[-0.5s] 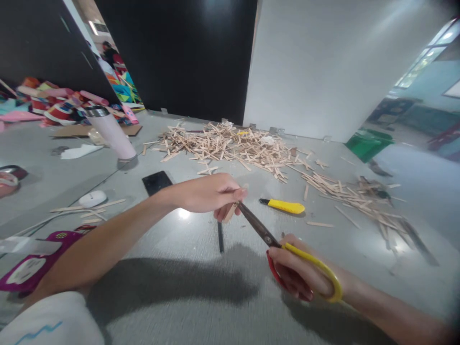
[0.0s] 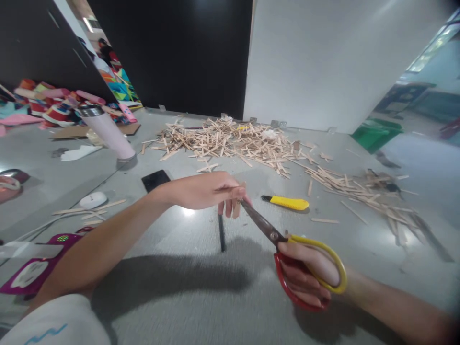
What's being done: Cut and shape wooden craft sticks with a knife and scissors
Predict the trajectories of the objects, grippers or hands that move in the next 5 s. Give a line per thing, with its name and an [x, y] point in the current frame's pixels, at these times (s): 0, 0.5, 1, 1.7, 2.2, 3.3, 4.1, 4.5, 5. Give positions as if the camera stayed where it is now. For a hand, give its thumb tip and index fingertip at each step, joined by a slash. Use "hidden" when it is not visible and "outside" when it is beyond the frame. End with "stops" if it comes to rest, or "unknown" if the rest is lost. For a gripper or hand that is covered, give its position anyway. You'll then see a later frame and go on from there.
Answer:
scissors with yellow and red handles: [285, 244] [293, 240] [290, 248] [289, 244] [297, 237] [306, 251] [302, 243] [301, 243] [299, 240]
wooden craft stick: [236, 200] [238, 192] [242, 202] [236, 210] [240, 192] [261, 185] [263, 180] [264, 179] [268, 178]
left hand: [255, 195]/[247, 215] [253, 181]/[244, 208] [260, 194]/[238, 220] [262, 197]/[255, 221] [250, 177]/[247, 189] [260, 195]/[258, 194] [258, 190]/[262, 193] [258, 190]/[261, 192] [263, 189]/[266, 189]
right hand: [276, 243]/[304, 281] [290, 231]/[299, 277] [283, 239]/[302, 281] [278, 245]/[310, 277] [291, 230]/[304, 271] [296, 250]/[309, 285] [279, 249]/[313, 265] [278, 246]/[310, 262] [276, 240]/[305, 257]

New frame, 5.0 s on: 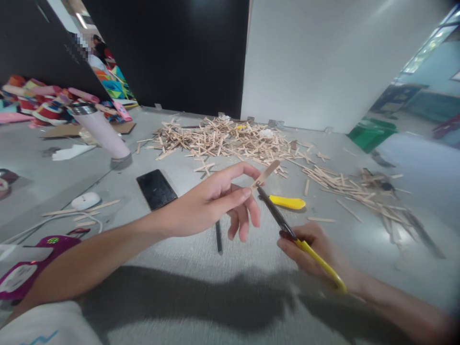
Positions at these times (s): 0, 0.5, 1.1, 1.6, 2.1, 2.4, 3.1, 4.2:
wooden craft stick: [263, 177] [249, 190] [250, 185] [256, 173] [262, 178] [262, 179] [263, 181] [260, 177]
left hand: [258, 189]/[262, 188] [257, 179]/[250, 191] [257, 173]/[250, 183] [246, 181]/[254, 178] [255, 188]/[258, 187] [255, 189]/[259, 188] [258, 194]/[260, 190] [263, 189]/[258, 186]
right hand: [272, 240]/[301, 257] [271, 240]/[300, 253] [269, 248]/[299, 258] [283, 235]/[297, 256] [278, 239]/[306, 253] [276, 240]/[304, 253] [277, 239]/[305, 250] [273, 244]/[304, 257]

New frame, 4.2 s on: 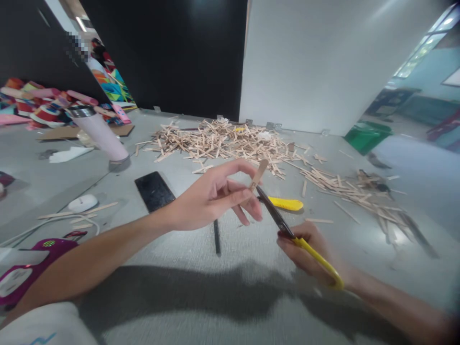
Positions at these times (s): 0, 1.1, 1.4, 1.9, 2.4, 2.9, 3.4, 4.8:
scissors with yellow and red handles: [294, 239] [296, 239] [295, 240] [294, 241] [293, 241] [292, 236] [306, 244] [304, 259]
wooden craft stick: [257, 178] [260, 181] [261, 184] [260, 184] [259, 183] [258, 190] [254, 179] [239, 196]
left hand: [259, 190]/[255, 187] [253, 193]/[259, 188] [250, 198]/[261, 189] [250, 198]/[260, 190] [254, 198]/[257, 192] [257, 202]/[255, 197] [239, 183]/[247, 184] [245, 190]/[227, 216]
right hand: [271, 245]/[301, 258] [278, 243]/[303, 251] [279, 244]/[303, 253] [277, 243]/[302, 253] [276, 243]/[301, 254] [269, 243]/[295, 260] [286, 250]/[307, 266] [288, 258]/[300, 276]

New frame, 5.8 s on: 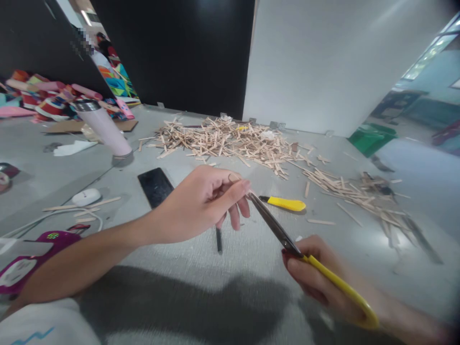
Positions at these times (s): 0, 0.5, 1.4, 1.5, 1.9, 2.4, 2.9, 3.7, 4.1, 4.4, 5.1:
scissors with yellow and red handles: [303, 259] [302, 259] [300, 258] [299, 258] [298, 259] [302, 260] [296, 262] [299, 240] [302, 240] [303, 246] [303, 253]
wooden craft stick: [247, 193] [245, 193] [245, 192] [245, 192] [245, 194] [244, 201] [237, 210] [240, 181] [253, 172] [249, 180] [252, 184]
left hand: [254, 183]/[247, 214] [256, 186]/[244, 215] [255, 185]/[241, 218] [256, 185]/[241, 219] [255, 186]/[241, 220] [252, 195]/[236, 218] [249, 205]/[224, 224] [244, 180]/[247, 187] [250, 176]/[255, 180] [256, 196]/[248, 200] [259, 205]/[254, 196]

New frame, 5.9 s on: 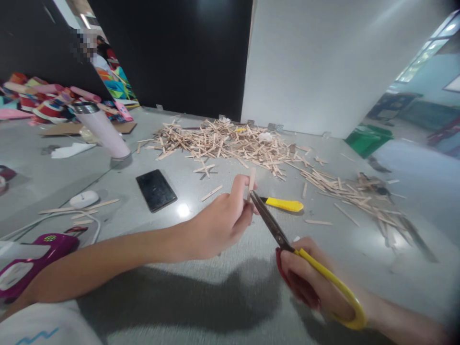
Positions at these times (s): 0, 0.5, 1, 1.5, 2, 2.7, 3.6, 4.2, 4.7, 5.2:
scissors with yellow and red handles: [295, 253] [290, 252] [285, 249] [291, 250] [288, 245] [291, 248] [290, 248] [286, 248] stops
wooden craft stick: [251, 187] [252, 188] [245, 196] [245, 195] [244, 195] [242, 197] [233, 199] [240, 193] [246, 191] [247, 193]
left hand: [256, 210]/[255, 195] [255, 212]/[255, 197] [255, 183]/[250, 200] [255, 189]/[247, 208] [252, 182]/[251, 201] [257, 188]/[250, 203] [250, 194]/[244, 208] [257, 183]/[250, 199] [258, 181]/[251, 198] [254, 185]/[251, 201]
right hand: [274, 249]/[298, 287] [266, 251]/[295, 285] [262, 250]/[297, 268] [268, 251]/[307, 295] [269, 246]/[297, 281] [278, 246]/[307, 290] [276, 255]/[310, 285] [268, 250]/[291, 281] [267, 248]/[291, 281] [266, 247]/[288, 281]

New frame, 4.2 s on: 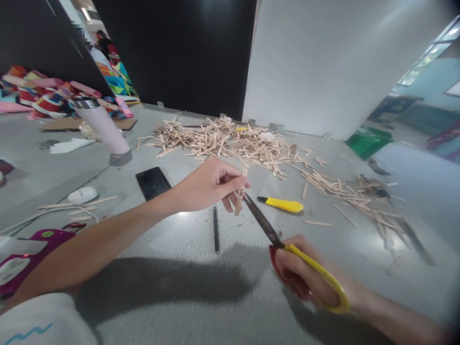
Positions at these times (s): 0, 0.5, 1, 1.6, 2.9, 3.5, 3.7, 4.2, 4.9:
wooden craft stick: [241, 193] [247, 191] [247, 193] [248, 195] [247, 196] [250, 197] [250, 197] [244, 199] [243, 195]
left hand: [258, 183]/[250, 199] [259, 181]/[252, 198] [255, 185]/[251, 201] [256, 188]/[252, 204] [256, 186]/[250, 206] [260, 185]/[257, 202] [259, 186]/[255, 202] [256, 191]/[245, 211] [259, 185]/[250, 202]
right hand: [268, 251]/[290, 282] [267, 248]/[290, 282] [265, 247]/[287, 282] [264, 250]/[289, 283] [266, 252]/[293, 282] [260, 257]/[292, 288] [261, 256]/[293, 291] [266, 254]/[304, 303] [271, 255]/[299, 291]

